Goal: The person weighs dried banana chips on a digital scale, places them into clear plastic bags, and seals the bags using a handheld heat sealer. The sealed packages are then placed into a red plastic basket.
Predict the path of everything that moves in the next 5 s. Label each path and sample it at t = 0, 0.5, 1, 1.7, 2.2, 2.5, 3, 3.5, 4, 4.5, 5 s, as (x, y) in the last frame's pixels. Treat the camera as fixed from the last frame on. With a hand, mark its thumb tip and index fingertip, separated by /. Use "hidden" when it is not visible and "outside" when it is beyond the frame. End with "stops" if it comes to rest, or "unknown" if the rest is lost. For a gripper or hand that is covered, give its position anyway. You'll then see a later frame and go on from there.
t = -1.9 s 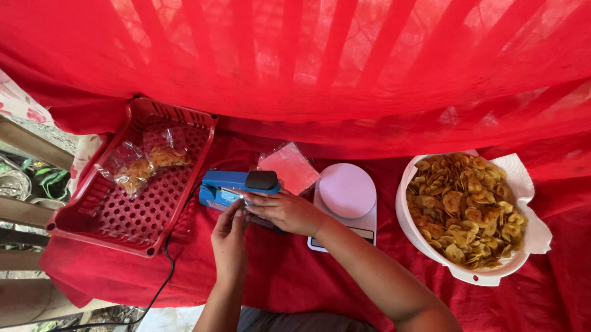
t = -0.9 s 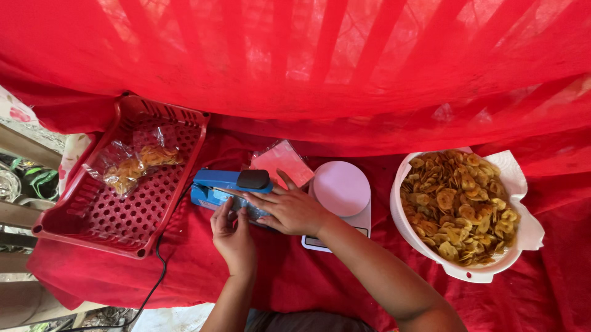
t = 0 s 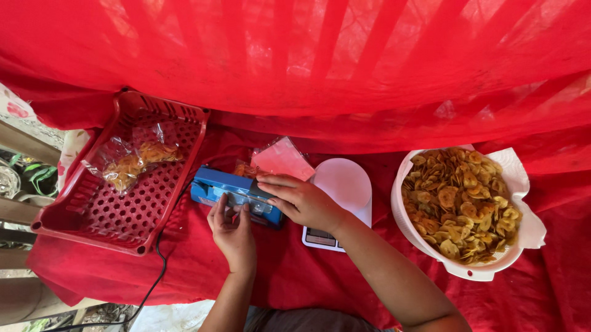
clear bag filled with banana chips: (246, 170) (250, 171) (252, 172) (251, 172) (248, 171) (250, 191) (251, 172) stops
left hand: (246, 207)/(227, 194) (241, 205)/(222, 201) (241, 200)/(246, 210) (243, 203)/(247, 214) (246, 202)/(251, 210) (244, 190)/(248, 199) (249, 198)/(257, 205) (249, 197)/(258, 203) (242, 199)/(250, 204) stops
right hand: (272, 203)/(257, 186) (274, 204)/(263, 189) (275, 204)/(263, 192) (274, 206)/(263, 193) (272, 204)/(261, 187) (257, 187)/(247, 176) (271, 203)/(257, 188) (275, 206)/(262, 190) (275, 208)/(265, 194) stops

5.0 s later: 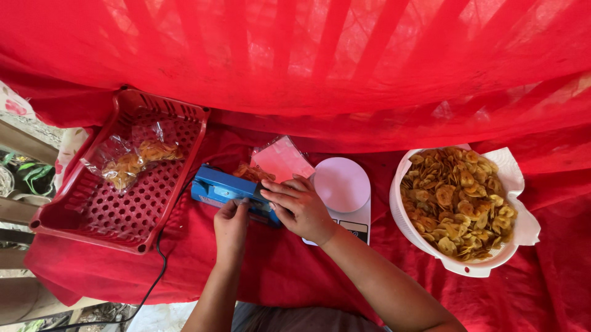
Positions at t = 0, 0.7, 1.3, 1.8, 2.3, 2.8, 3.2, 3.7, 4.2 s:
clear bag filled with banana chips: (253, 173) (258, 190) (358, 199) (356, 205) (350, 201) (147, 144) (162, 165) stops
left hand: (245, 199)/(250, 206) (254, 191)/(263, 195) (352, 177)/(339, 156) (355, 197)/(360, 189) (341, 182)/(350, 177) (110, 122)/(95, 114) (297, 210)/(303, 199) (300, 179)/(299, 176) (292, 175)/(294, 159)
right hand: (274, 207)/(263, 194) (267, 188)/(258, 168) (364, 208)/(354, 188) (361, 205)/(353, 193) (353, 214)/(341, 191) (337, 178)/(331, 166) (310, 188)/(299, 177) (315, 186)/(309, 177) (304, 183)/(304, 181)

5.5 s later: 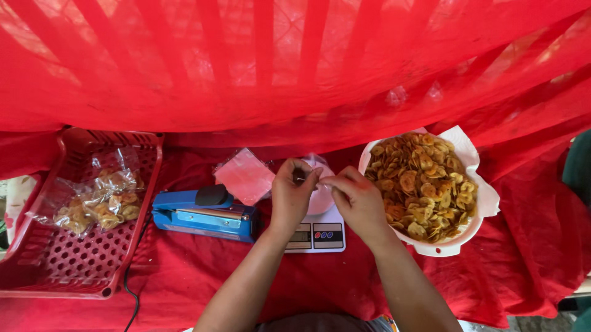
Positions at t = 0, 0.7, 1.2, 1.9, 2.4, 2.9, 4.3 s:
clear plastic bag: (316, 175) (353, 164) (361, 168) (357, 168) (355, 169) (357, 172) (345, 174)
left hand: (319, 171)/(310, 174) (345, 164)/(353, 150) (358, 169)/(362, 156) (354, 171)/(357, 158) (352, 169)/(357, 152) (361, 169)/(359, 156) (342, 171)/(345, 160)
right hand: (332, 189)/(323, 181) (423, 160)/(434, 152) (377, 160)/(379, 153) (445, 155)/(446, 150) (443, 155)/(447, 150) (363, 163)/(363, 153) (391, 162)/(389, 150)

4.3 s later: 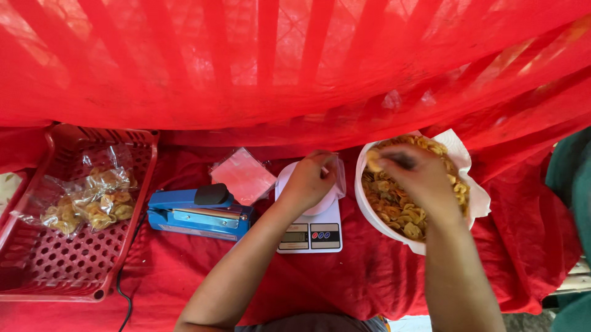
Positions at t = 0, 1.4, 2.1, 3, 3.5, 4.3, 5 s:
clear plastic bag: (337, 175) (334, 179) (330, 174) (325, 164) (334, 174) (320, 167) (329, 173)
left hand: (334, 172)/(337, 162) (331, 180)/(334, 166) (326, 177)/(329, 156) (320, 163)/(323, 143) (330, 176)/(331, 154) (317, 172)/(319, 148) (328, 177)/(330, 159)
right hand: (382, 163)/(379, 151) (352, 172)/(353, 166) (379, 178)/(377, 171) (400, 184)/(402, 171) (377, 160)/(375, 149) (400, 183)/(402, 175) (336, 160)/(337, 150)

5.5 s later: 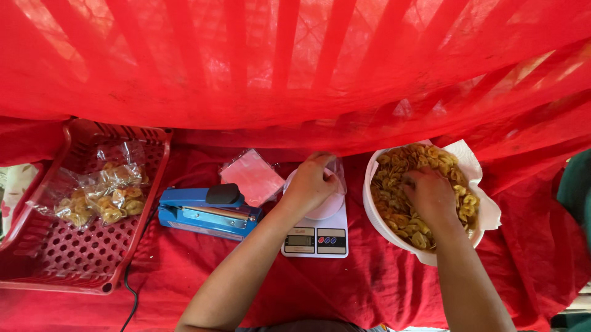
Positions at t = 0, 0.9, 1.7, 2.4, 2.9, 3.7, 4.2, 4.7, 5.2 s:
left hand: (332, 181)/(337, 157) (341, 187)/(345, 168) (339, 188)/(342, 164) (335, 183)/(335, 158) (348, 184)/(347, 173) (341, 191)/(340, 165) (345, 184)/(345, 165) (342, 185)/(345, 160) (345, 179)/(344, 161)
right hand: (404, 189)/(405, 176) (350, 174)/(349, 162) (392, 176)/(397, 172) (383, 196)/(386, 188) (354, 172)/(353, 164) (392, 177)/(392, 171) (372, 166)/(374, 156) (396, 181)/(400, 176) (375, 167)/(378, 160)

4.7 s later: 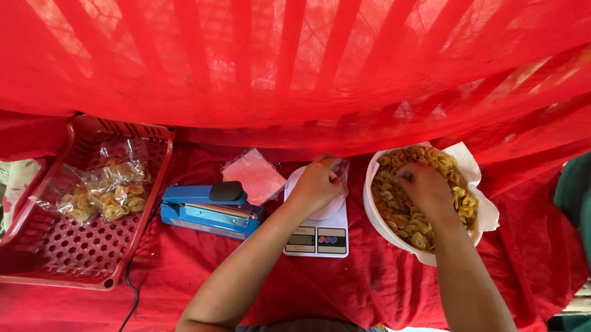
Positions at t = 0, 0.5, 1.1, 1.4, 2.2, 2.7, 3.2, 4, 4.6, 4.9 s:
right hand: (395, 180)/(399, 174) (374, 165)/(377, 158) (388, 168)/(389, 166) (354, 165)/(353, 160) (396, 182)/(397, 176) (352, 167)/(352, 157) (384, 186)/(390, 180) (387, 169)/(389, 163) (373, 167)/(379, 165) (375, 172)/(378, 166)

